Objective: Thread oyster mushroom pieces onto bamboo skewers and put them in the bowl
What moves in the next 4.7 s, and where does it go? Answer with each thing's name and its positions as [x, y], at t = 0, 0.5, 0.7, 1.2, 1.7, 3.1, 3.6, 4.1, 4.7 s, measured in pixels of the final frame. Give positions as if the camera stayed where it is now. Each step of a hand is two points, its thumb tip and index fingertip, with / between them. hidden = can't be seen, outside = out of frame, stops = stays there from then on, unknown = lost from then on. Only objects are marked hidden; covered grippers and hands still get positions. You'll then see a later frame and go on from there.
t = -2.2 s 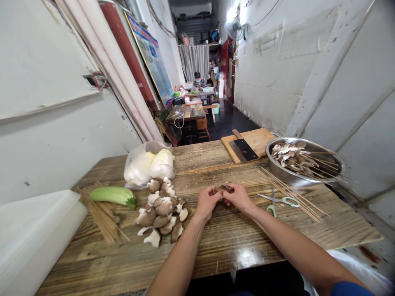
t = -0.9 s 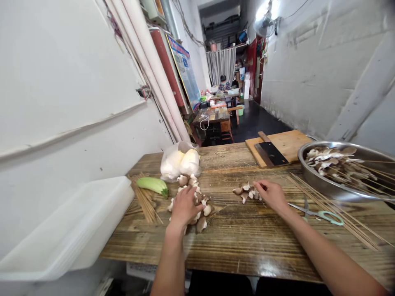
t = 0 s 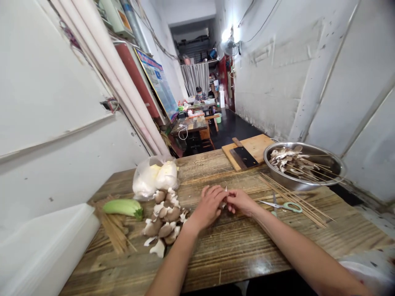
oyster mushroom: [191, 201] [218, 191] [220, 194] [221, 197] [222, 196] hidden hidden hidden hidden
oyster mushroom: hidden hidden hidden hidden hidden [161, 209] [166, 212] [191, 207] [218, 195]
left hand: [217, 210]/[228, 192] [221, 193]/[219, 187] [220, 194]/[219, 190] [222, 197]/[222, 194] [224, 200]/[222, 200] [170, 210]/[167, 203] [168, 215]/[166, 212] [196, 213]/[196, 200] [224, 202]/[217, 182]
right hand: [222, 198]/[223, 200] [224, 191]/[222, 189] [222, 194]/[223, 193] [223, 196]/[225, 198] [223, 198]/[225, 201] [235, 184]/[234, 185] [232, 186]/[230, 187] [218, 202]/[216, 201] [222, 196]/[222, 196]

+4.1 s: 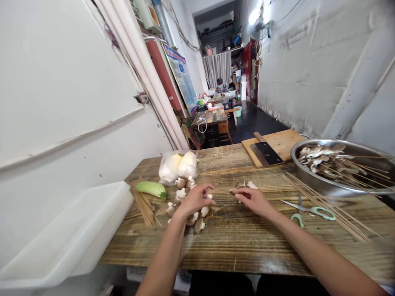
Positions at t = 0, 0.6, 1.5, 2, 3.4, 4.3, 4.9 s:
oyster mushroom: [209, 197] [236, 189] [238, 189] [240, 192] hidden hidden hidden
left hand: [213, 202]/[213, 190] [242, 196]/[236, 176] [240, 191]/[239, 192] [240, 193]/[237, 194] unknown
right hand: [236, 195]/[233, 194] [240, 190]/[240, 190] [238, 190]/[241, 195] [242, 190]/[245, 195] [249, 184]/[247, 187] [243, 184]/[243, 185] [239, 190]/[241, 192]

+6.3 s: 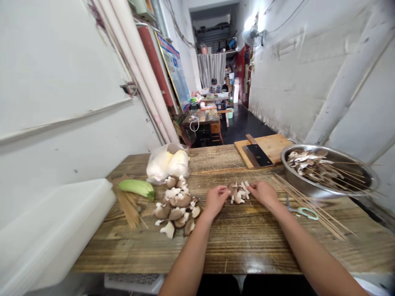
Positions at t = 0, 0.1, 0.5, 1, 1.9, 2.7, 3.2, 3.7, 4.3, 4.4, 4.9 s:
oyster mushroom: hidden hidden hidden [171, 181] [233, 182] [230, 187] [232, 191] [233, 192] [226, 194] [226, 193] [223, 194]
left hand: [228, 192]/[228, 189] [218, 187]/[219, 188] [169, 182]/[166, 179] [171, 182]/[170, 181] [234, 186]/[232, 183] [234, 191]/[232, 190] [235, 198]/[235, 198] [236, 198]/[236, 197] [232, 199]/[228, 199] [232, 197]/[229, 197] [218, 188]/[216, 192]
right hand: [248, 186]/[253, 193] [249, 183]/[253, 191] [248, 182]/[251, 188] [244, 183]/[247, 191] [236, 186]/[237, 190] [232, 191]/[232, 192] [235, 196]/[238, 198] [236, 198]/[238, 199] [244, 188]/[247, 193] [247, 184]/[253, 189] [251, 179]/[251, 182]

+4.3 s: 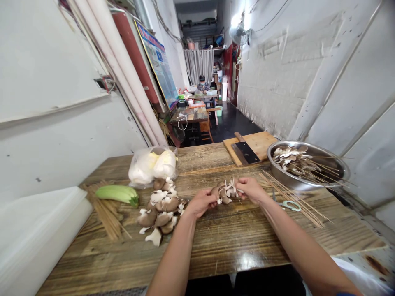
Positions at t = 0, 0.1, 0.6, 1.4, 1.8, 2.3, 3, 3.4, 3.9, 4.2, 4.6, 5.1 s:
brown-capped oyster mushroom: [159, 184] [159, 184] [159, 184] [159, 183] [225, 180] [221, 186] [224, 191] [217, 190] [213, 194] [211, 195] [211, 195] hidden
oyster mushroom: hidden hidden hidden hidden hidden hidden hidden hidden hidden [164, 184] [165, 182] [220, 187]
left hand: [221, 198]/[218, 199] [221, 196]/[218, 197] [207, 188]/[206, 191] [158, 185]/[157, 182] [225, 186]/[220, 182] [221, 191]/[220, 182] [223, 193]/[226, 189] [218, 189]/[219, 186] [210, 188]/[210, 183] [166, 186]/[164, 182] [164, 185]/[163, 184] [221, 191]/[220, 187]
right hand: [233, 186]/[236, 191] [236, 182]/[242, 186] [240, 176]/[240, 179] [232, 181]/[231, 187] [227, 184]/[223, 183] [229, 189]/[224, 184] [226, 193]/[222, 190] [231, 185]/[229, 187] [232, 182]/[230, 179] [233, 181]/[230, 179] [229, 185]/[225, 183] [222, 191]/[222, 193]

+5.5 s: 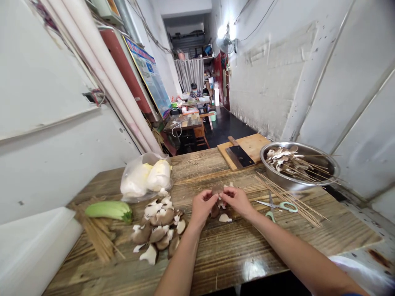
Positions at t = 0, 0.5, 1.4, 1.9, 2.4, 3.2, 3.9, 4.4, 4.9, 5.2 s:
oyster mushroom: hidden hidden hidden [187, 189] [218, 188] [216, 197] [209, 197] hidden hidden hidden
oyster mushroom: hidden hidden hidden hidden hidden hidden hidden hidden [170, 202] [170, 188]
left hand: [219, 195]/[218, 194] [221, 200]/[220, 201] [165, 190]/[169, 188] [188, 192]/[190, 185] [211, 195]/[208, 188] [219, 200]/[218, 198] [209, 195]/[208, 193] [180, 196]/[182, 193] [168, 200]/[172, 200] [174, 191]/[176, 187]
right hand: [219, 195]/[222, 199] [221, 200]/[220, 200] [228, 185]/[230, 192] [217, 196]/[215, 203] [222, 191]/[224, 198] [217, 200]/[217, 199] [230, 183]/[234, 189] [228, 186]/[226, 187] [224, 189]/[223, 192] [222, 192]/[222, 200]

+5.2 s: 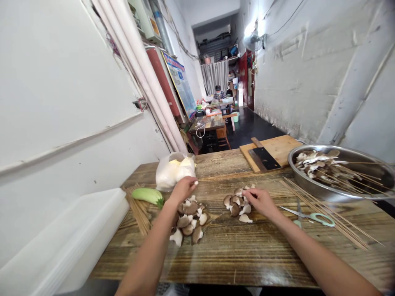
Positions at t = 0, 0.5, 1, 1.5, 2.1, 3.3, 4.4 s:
oyster mushroom: [194, 183] [240, 190] [238, 196] [238, 200] [237, 199] hidden hidden
oyster mushroom: hidden [180, 198] [180, 198] [180, 198] [180, 198] [208, 192] [238, 193]
left hand: [197, 186]/[199, 183] [239, 198]/[235, 192] [239, 199]/[238, 195] [239, 205]/[239, 203] [240, 201]/[239, 202] [206, 187]/[202, 186] [237, 196]/[237, 195]
right hand: [243, 192]/[243, 200] [240, 193]/[242, 197] [242, 197]/[241, 195] [240, 204]/[238, 205] [247, 191]/[253, 198] [237, 205]/[232, 193] [238, 195]/[242, 199]

